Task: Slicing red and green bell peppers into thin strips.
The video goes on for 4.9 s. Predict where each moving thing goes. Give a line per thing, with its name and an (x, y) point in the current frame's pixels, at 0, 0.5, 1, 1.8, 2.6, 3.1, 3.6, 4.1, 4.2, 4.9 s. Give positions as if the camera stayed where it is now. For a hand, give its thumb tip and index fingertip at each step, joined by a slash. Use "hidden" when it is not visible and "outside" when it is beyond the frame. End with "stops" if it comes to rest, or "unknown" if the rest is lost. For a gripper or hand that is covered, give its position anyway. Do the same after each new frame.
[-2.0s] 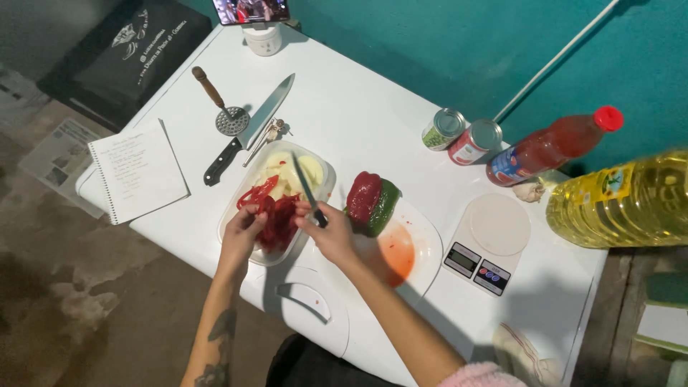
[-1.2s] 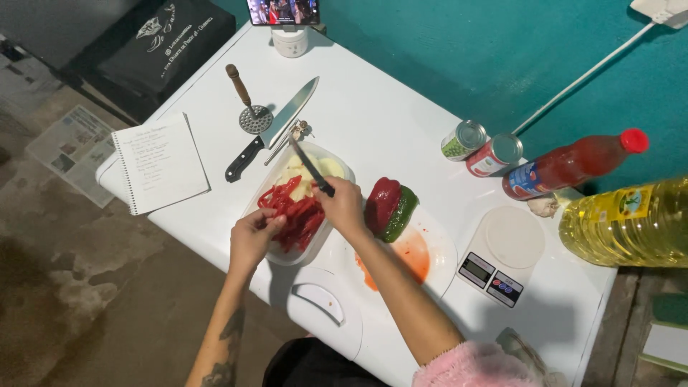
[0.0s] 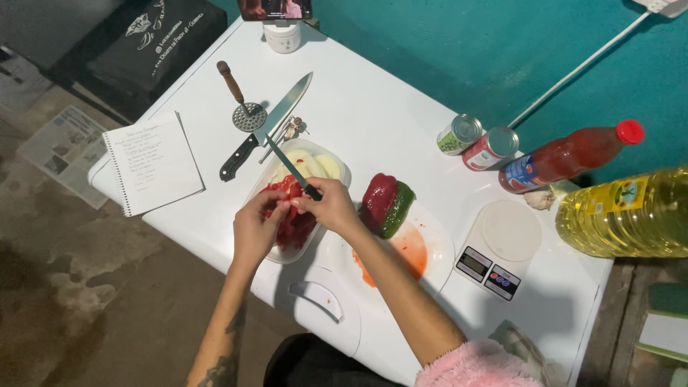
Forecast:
small black-handled knife: (295, 172) (295, 175) (339, 181) (429, 290) (392, 261) (386, 257) (426, 293) (428, 276) (428, 258) (403, 244)
small bunch of red pepper strips: (287, 200) (289, 197) (298, 189) (394, 267) (383, 252) (384, 251) (399, 271) (397, 268) (397, 268) (393, 262)
left hand: (288, 203)/(283, 196) (287, 200)/(287, 200) (297, 192)/(298, 189) (365, 262)/(366, 253) (375, 277)/(381, 257) (380, 272)/(382, 256) (378, 282)/(381, 261) (378, 285)/(384, 267) (384, 284)/(385, 268) (394, 292)/(399, 278)
right hand: (294, 201)/(296, 195) (295, 204)/(299, 188) (348, 201)/(339, 202) (433, 311)/(433, 286) (416, 280)/(397, 261) (415, 283)/(394, 260) (455, 314)/(434, 293) (430, 294)/(429, 270) (417, 282)/(428, 257) (406, 276)/(416, 265)

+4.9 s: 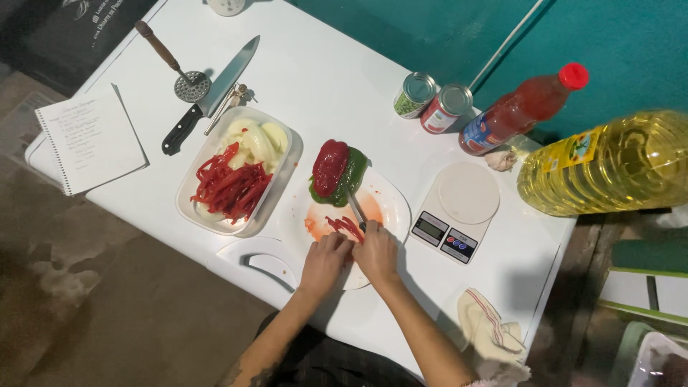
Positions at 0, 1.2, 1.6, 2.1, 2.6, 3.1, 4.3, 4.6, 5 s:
small black-handled knife: (357, 210) (395, 205) (383, 192) (273, 175) (266, 159) (236, 122) (258, 97) (301, 106) (297, 116)
small bunch of red pepper strips: (346, 228) (383, 217) (370, 203) (249, 180) hidden hidden hidden hidden hidden
left hand: (346, 258)/(351, 244) (342, 247)/(345, 232) (329, 233)/(331, 223) (235, 171)/(236, 169) (232, 166)/(224, 159) (219, 145)/(221, 144) (203, 136)/(211, 138) (193, 131)/(202, 133) (195, 136)/(203, 136)
right hand: (361, 242)/(371, 230) (389, 230)/(391, 231) (371, 216)/(372, 217) (263, 191)/(268, 192) (255, 184)/(257, 181) (222, 156)/(231, 150) (234, 122)/(243, 120) (269, 125)/(275, 123) (274, 131)/(277, 134)

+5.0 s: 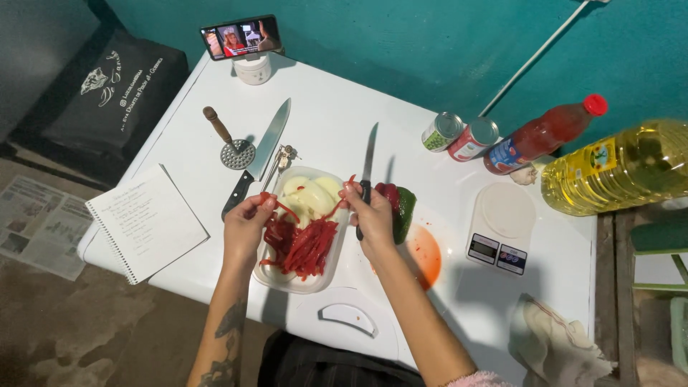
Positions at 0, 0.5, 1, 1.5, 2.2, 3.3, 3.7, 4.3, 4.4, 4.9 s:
small black-handled knife: (369, 169) (292, 179) (317, 166) (342, 185) (327, 204) (317, 200) (323, 193) (308, 202) (305, 201) (311, 200)
pile of red pepper strips: (301, 245) (301, 245) (301, 245) (301, 245) (306, 248) (308, 261) stops
left hand: (272, 200)/(275, 199) (291, 213)/(291, 210) (285, 210)/(287, 203) (289, 228)/(289, 213) (290, 234)/(290, 227) (300, 229)/(299, 223) (297, 234)/(295, 225) (301, 239)/(288, 224) (300, 241)/(291, 225) (301, 235)/(300, 226)
right hand: (350, 185)/(349, 187) (290, 209)/(290, 198) (309, 196)/(310, 191) (336, 212)/(334, 204) (322, 230)/(320, 224) (312, 226)/(310, 228) (318, 214)/(318, 215) (302, 232)/(301, 219) stops

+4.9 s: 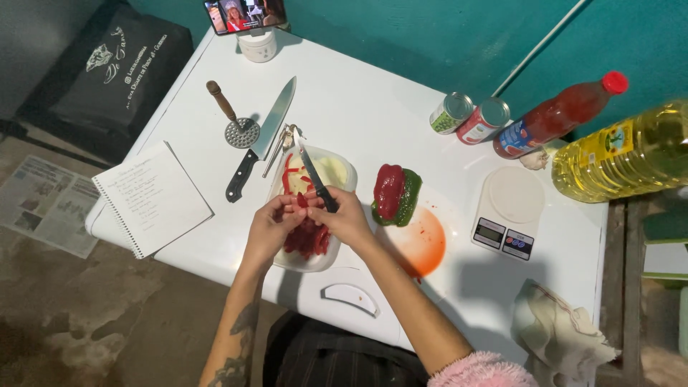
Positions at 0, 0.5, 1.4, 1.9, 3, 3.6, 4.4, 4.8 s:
small black-handled knife: (314, 177) (311, 171) (315, 166) (319, 165) (319, 165) (304, 173) stops
left hand: (303, 212)/(302, 203) (300, 206)/(297, 207) (298, 199)/(299, 194) (299, 205)/(301, 195) (288, 203)/(290, 195) (288, 211)/(292, 201) (288, 217)/(289, 204) (290, 204)/(290, 200)
right hand: (309, 209)/(308, 198) (309, 207)/(310, 197) (307, 200)/(309, 189) (309, 198)/(311, 190) (310, 206)/(310, 191) (300, 205)/(302, 198) (295, 202)/(295, 196) (300, 205)/(298, 194)

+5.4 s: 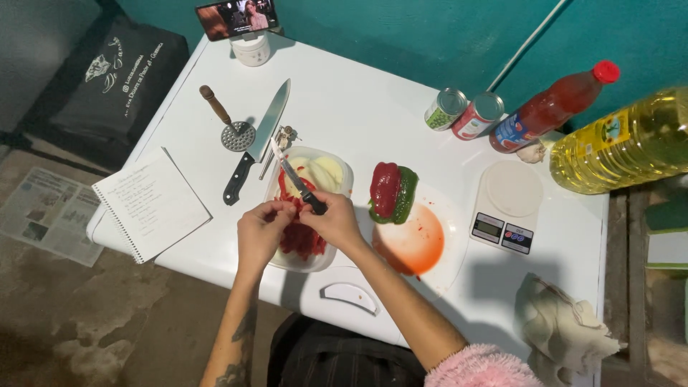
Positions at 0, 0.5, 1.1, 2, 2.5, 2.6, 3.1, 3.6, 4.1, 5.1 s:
small black-handled knife: (296, 180) (297, 186) (312, 164) (348, 240) (349, 231) (348, 238) (331, 225) (374, 197) (433, 232) (458, 242)
pile of red pepper strips: (301, 238) (301, 238) (301, 238) (305, 224) (305, 220) (303, 217) (300, 223) (293, 216) (298, 217) (298, 217)
left hand: (291, 208)/(291, 207) (287, 208)/(288, 211) (279, 199)/(281, 192) (289, 234)/(286, 210) (307, 236)/(306, 214) (296, 231)/(294, 211) (277, 229)/(274, 213) (328, 247)/(325, 234) (334, 252)/(336, 231) (381, 201)/(365, 182)
right hand: (302, 214)/(304, 206) (308, 216)/(307, 207) (311, 192)/(305, 187) (369, 254)/(359, 242) (372, 246)/(360, 236) (370, 246)/(359, 239) (350, 237)/(339, 225) (388, 220)/(383, 203) (442, 252)/(440, 235) (461, 261)/(465, 251)

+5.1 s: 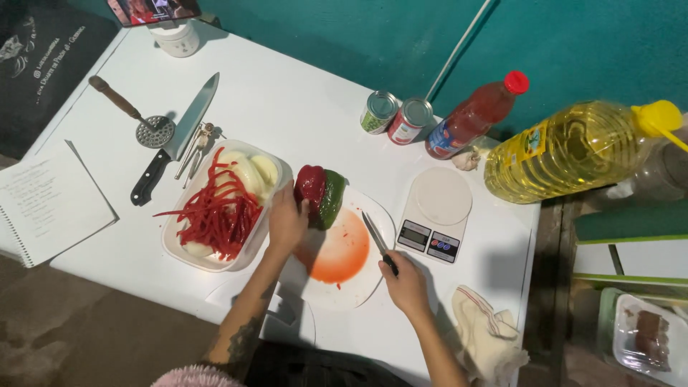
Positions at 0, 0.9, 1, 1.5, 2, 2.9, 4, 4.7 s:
small black-handled knife: (380, 242) (372, 235) (373, 233) (380, 247) (361, 255) (358, 242) (362, 269) (351, 227)
red bell pepper half: (311, 187) (317, 186) (327, 195) (353, 237) (342, 232) stops
green bell pepper half: (330, 200) (305, 186) stops
left hand: (305, 199)/(289, 179) (323, 195)/(316, 184) (331, 209)/(326, 198) (338, 263)/(347, 252) (343, 248)/(344, 221) (350, 260)/(344, 217) (348, 264)/(344, 216) (344, 264)/(342, 214)
right hand: (380, 261)/(387, 251) (374, 254)/(382, 244) (375, 255)/(383, 244) (380, 270)/(383, 251) (361, 275)/(364, 251) (357, 275)/(357, 249) (371, 306)/(369, 277) (343, 261)/(355, 230)

